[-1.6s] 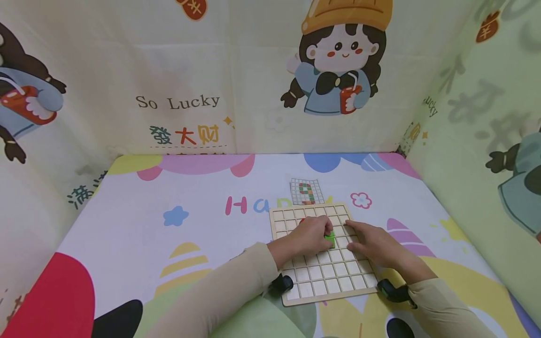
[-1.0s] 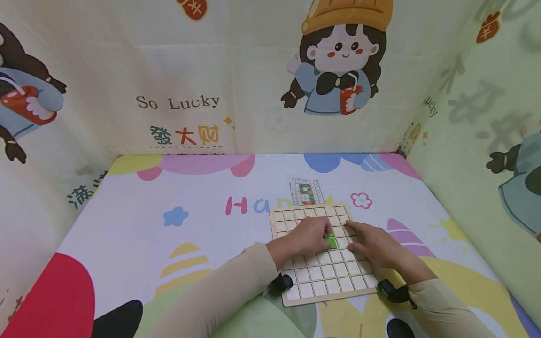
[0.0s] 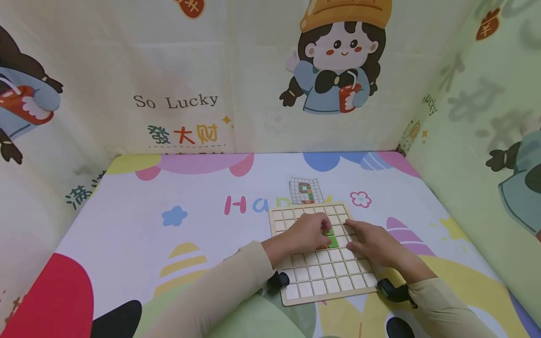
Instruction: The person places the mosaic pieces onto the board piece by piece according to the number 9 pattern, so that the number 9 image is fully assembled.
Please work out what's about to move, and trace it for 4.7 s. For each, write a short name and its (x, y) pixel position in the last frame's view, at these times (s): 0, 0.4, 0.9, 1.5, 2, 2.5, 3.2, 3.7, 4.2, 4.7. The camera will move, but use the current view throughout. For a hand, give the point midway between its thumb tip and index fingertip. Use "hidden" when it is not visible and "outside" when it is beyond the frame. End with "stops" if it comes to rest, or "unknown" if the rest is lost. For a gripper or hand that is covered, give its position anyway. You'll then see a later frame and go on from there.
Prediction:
left hand: (331, 239) (316, 229) (296, 221) (284, 225) (270, 237) (258, 248) (241, 255) (235, 266) stops

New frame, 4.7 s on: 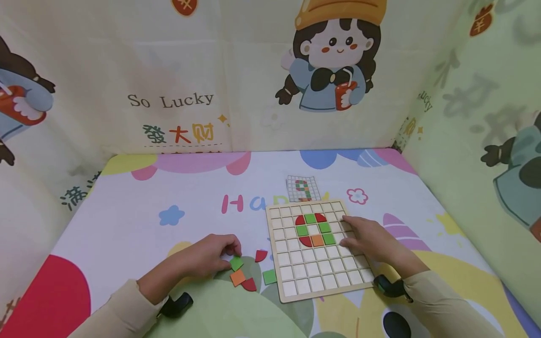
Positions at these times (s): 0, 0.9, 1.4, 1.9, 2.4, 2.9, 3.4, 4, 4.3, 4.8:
green square tile: (236, 263) (239, 261) (253, 245) (278, 237) (292, 235) (303, 234) (313, 235) (323, 238) (323, 241) (329, 240)
left hand: (235, 265) (236, 264) (248, 249) (275, 240) (289, 237) (303, 238) (313, 238) (323, 241) (324, 243) (330, 240)

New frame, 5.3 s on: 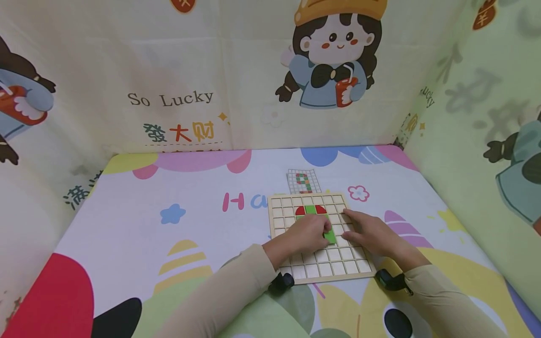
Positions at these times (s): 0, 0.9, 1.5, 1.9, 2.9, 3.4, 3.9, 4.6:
left hand: (330, 239) (331, 243) (332, 242) (328, 239) (276, 237) (255, 249) (247, 263) (246, 275)

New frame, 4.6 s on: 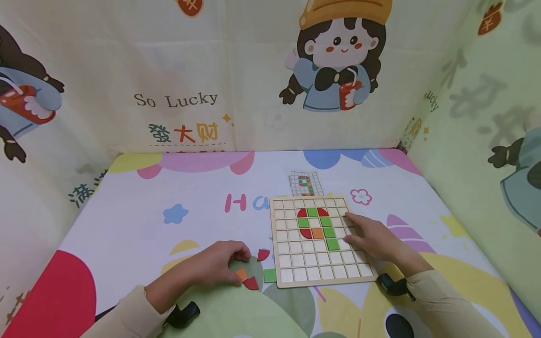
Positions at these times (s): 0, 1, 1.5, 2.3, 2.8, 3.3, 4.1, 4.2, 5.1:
orange square tile: (242, 275) (244, 263) (243, 263) (245, 259) (256, 253) (275, 247) (307, 243) (310, 243) (331, 243)
left hand: (247, 275) (246, 267) (246, 267) (247, 263) (258, 257) (277, 249) (309, 244) (311, 244) (334, 246)

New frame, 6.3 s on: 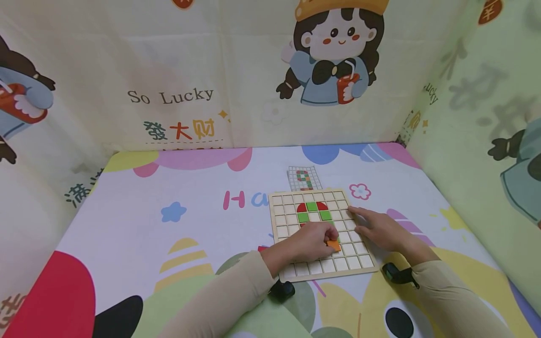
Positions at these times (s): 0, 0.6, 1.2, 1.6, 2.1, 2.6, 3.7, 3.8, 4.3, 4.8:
left hand: (337, 248) (337, 249) (336, 249) (336, 250) (337, 250) (338, 250) (339, 251) (339, 251) (332, 246) (312, 241)

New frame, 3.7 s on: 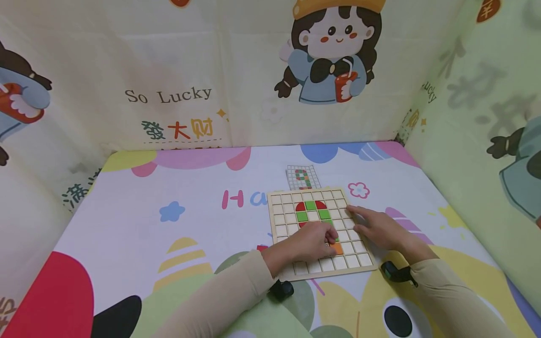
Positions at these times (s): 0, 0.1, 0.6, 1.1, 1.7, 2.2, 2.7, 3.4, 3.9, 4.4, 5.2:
left hand: (338, 250) (337, 250) (331, 245) (311, 240) (282, 240) (268, 246) (264, 252) (262, 248) stops

